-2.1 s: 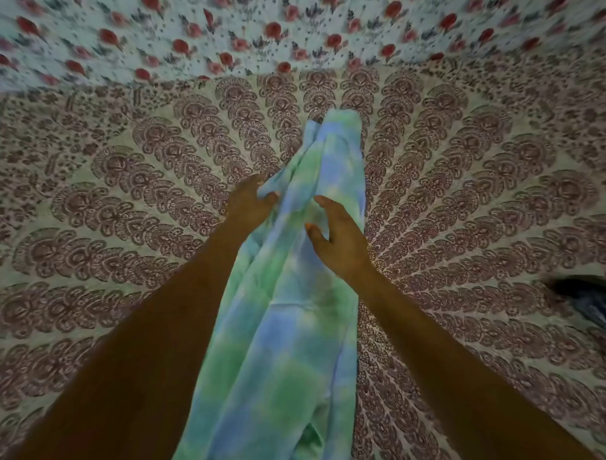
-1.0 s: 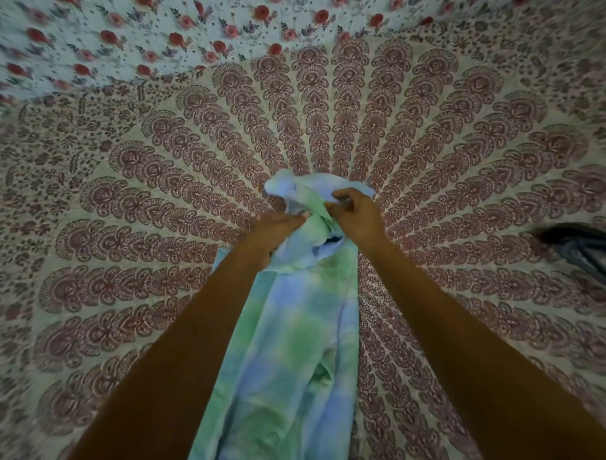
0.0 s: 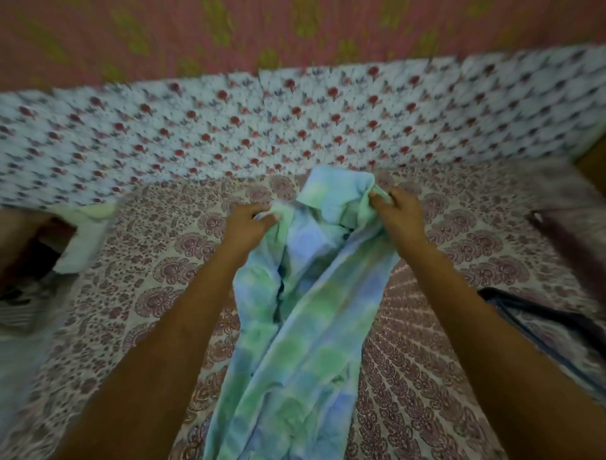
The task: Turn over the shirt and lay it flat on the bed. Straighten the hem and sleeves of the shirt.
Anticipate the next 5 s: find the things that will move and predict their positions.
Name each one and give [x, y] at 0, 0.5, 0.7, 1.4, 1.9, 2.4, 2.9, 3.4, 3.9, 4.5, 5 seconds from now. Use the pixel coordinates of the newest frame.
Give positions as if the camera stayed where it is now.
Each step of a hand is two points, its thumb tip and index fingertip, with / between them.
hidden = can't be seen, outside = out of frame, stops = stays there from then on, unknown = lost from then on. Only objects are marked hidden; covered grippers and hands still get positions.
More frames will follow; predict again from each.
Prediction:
green and blue plaid shirt: [305, 332] outside outside hidden [373, 379] [352, 314] [348, 334] [344, 338] [340, 352] [339, 349] [340, 354]
left hand: [278, 214]/[278, 212] [67, 85]/[139, 90] unknown
right hand: [374, 194]/[382, 211] outside unknown

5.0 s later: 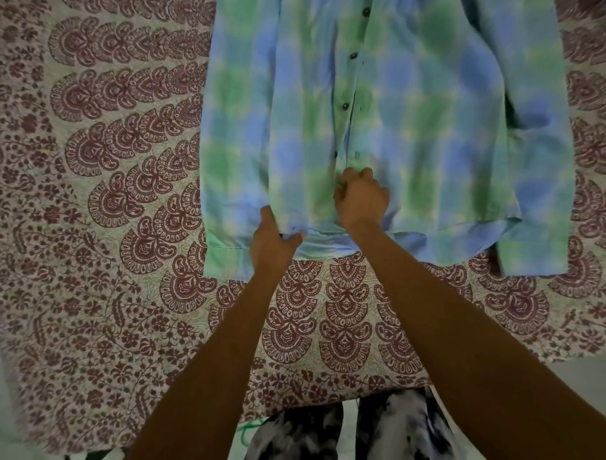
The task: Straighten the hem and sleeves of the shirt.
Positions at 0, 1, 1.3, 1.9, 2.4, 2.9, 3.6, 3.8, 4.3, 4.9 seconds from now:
green and blue plaid shirt: [379, 109] [381, 105] [376, 114] [369, 113] [372, 121] [379, 116] [378, 112] [372, 108] [356, 96] [323, 108]
left hand: [302, 232]/[277, 213] [253, 227]/[256, 197] [260, 235]/[263, 214] [238, 244]/[231, 219] [239, 245]/[246, 235] [291, 256]/[296, 252] [257, 262]/[269, 249] [213, 253]/[204, 239] [192, 224]/[191, 221] [145, 236]/[160, 229]
right hand: [340, 188]/[347, 179] [433, 198]/[423, 207] [442, 213]/[436, 223] [411, 226]/[412, 235] [402, 238]/[405, 245] [509, 242]/[518, 251] [447, 255]/[474, 253] [386, 244]/[423, 231] [257, 220]/[261, 225] [186, 231]/[182, 223]

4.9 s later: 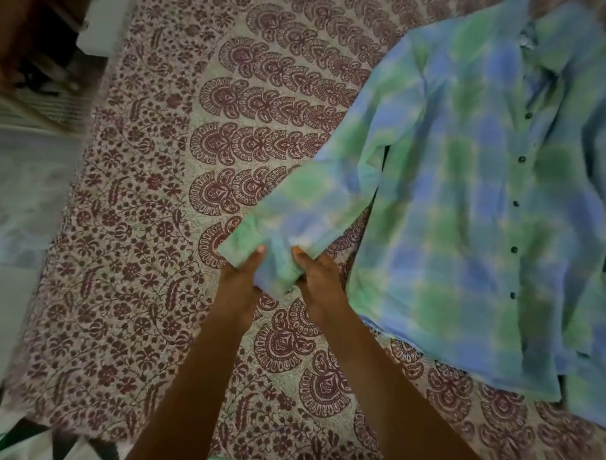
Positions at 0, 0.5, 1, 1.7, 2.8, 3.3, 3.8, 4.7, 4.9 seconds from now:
green and blue plaid shirt: [478, 199] [423, 195] [415, 192] [488, 201] [492, 167] [485, 162] [491, 180] [509, 206] [501, 213]
left hand: [266, 242]/[264, 237] [188, 230]/[187, 222] [173, 218]/[160, 210] [321, 200]/[318, 181] [442, 65]/[432, 65] [454, 64]/[451, 49] [438, 162]/[433, 152] [370, 303]/[356, 296] [355, 314]/[339, 313]
right hand: [292, 249]/[287, 240] [224, 243]/[224, 245] [246, 248]/[243, 240] [393, 226]/[385, 220] [526, 69]/[513, 83] [553, 46]/[551, 38] [502, 169]/[512, 156] [500, 341]/[501, 346] [487, 349]/[505, 371]

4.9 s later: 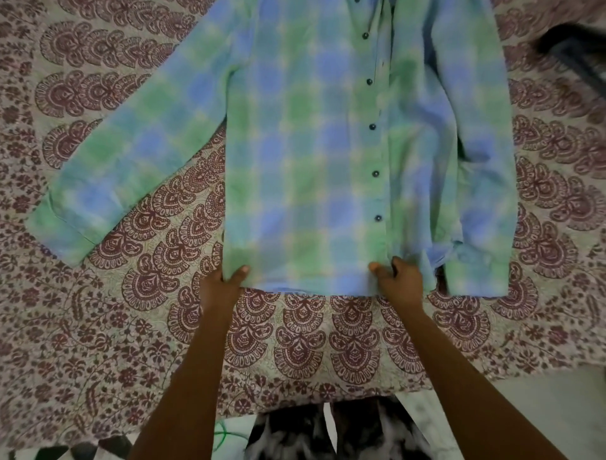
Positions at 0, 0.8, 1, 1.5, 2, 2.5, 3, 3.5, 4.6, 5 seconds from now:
green and blue plaid shirt: [336, 133] [363, 140] [373, 136] [389, 103] [509, 105] [492, 138] [560, 149] [523, 138] [415, 113] [376, 124]
left hand: [248, 270]/[239, 273] [434, 236]/[426, 220] [431, 239]/[438, 213] [438, 197]/[424, 193] [598, 176]/[588, 195] [575, 221]/[561, 220] outside [547, 120]/[536, 121] [405, 204]/[399, 198] [399, 239]/[383, 207]
right hand: [374, 263]/[387, 277] [474, 257]/[519, 256] [481, 253]/[489, 252] [599, 222]/[592, 225] outside outside outside/[604, 237] outside [455, 224]/[455, 216] [478, 233]/[491, 236]

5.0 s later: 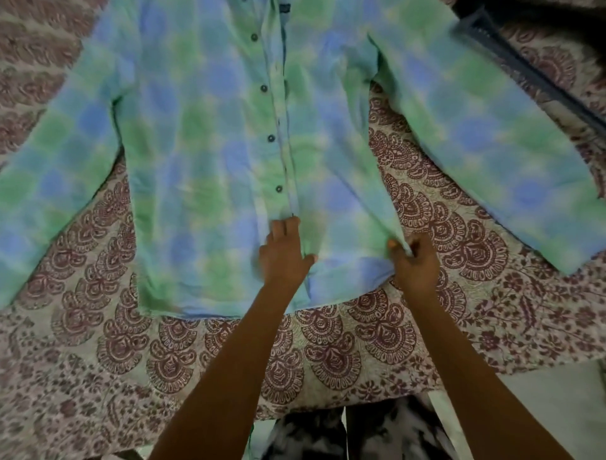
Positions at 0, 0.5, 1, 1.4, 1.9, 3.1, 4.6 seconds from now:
green and blue plaid shirt: [256, 142] [259, 146] [255, 147] [252, 147] [252, 149] [265, 151] [289, 122]
left hand: [315, 254]/[296, 221] [301, 292]/[299, 247] [311, 291]/[304, 250] [303, 238]/[302, 237] [308, 229]/[303, 233] [262, 283]/[253, 296] outside
right hand: [392, 241]/[403, 246] [360, 260]/[354, 228] [344, 261]/[343, 246] [330, 249]/[326, 231] [357, 267]/[343, 237] [428, 290]/[434, 266] outside

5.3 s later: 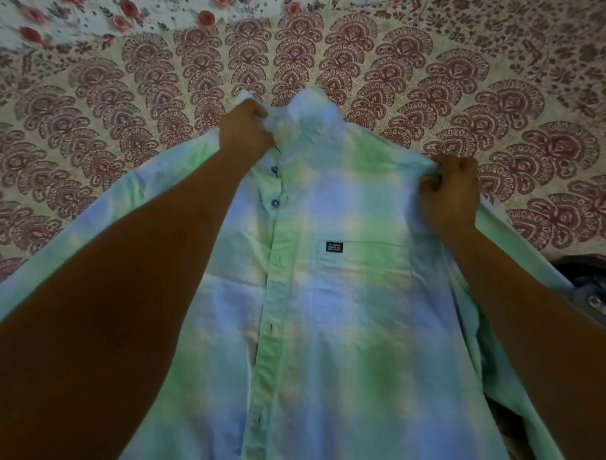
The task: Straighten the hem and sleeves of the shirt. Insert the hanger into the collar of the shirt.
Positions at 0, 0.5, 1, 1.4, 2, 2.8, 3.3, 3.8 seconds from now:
green and blue plaid shirt: [303, 313] [283, 344] [279, 356] [282, 359] [282, 371] [283, 350] stops
black plastic hanger: [585, 283] [585, 283] [585, 283] [585, 283] [585, 283] [585, 283] outside [585, 309]
left hand: [272, 135]/[263, 118] outside/[180, 451] outside outside outside outside outside outside
right hand: [434, 176]/[440, 157] outside/[428, 445] outside outside outside outside outside outside

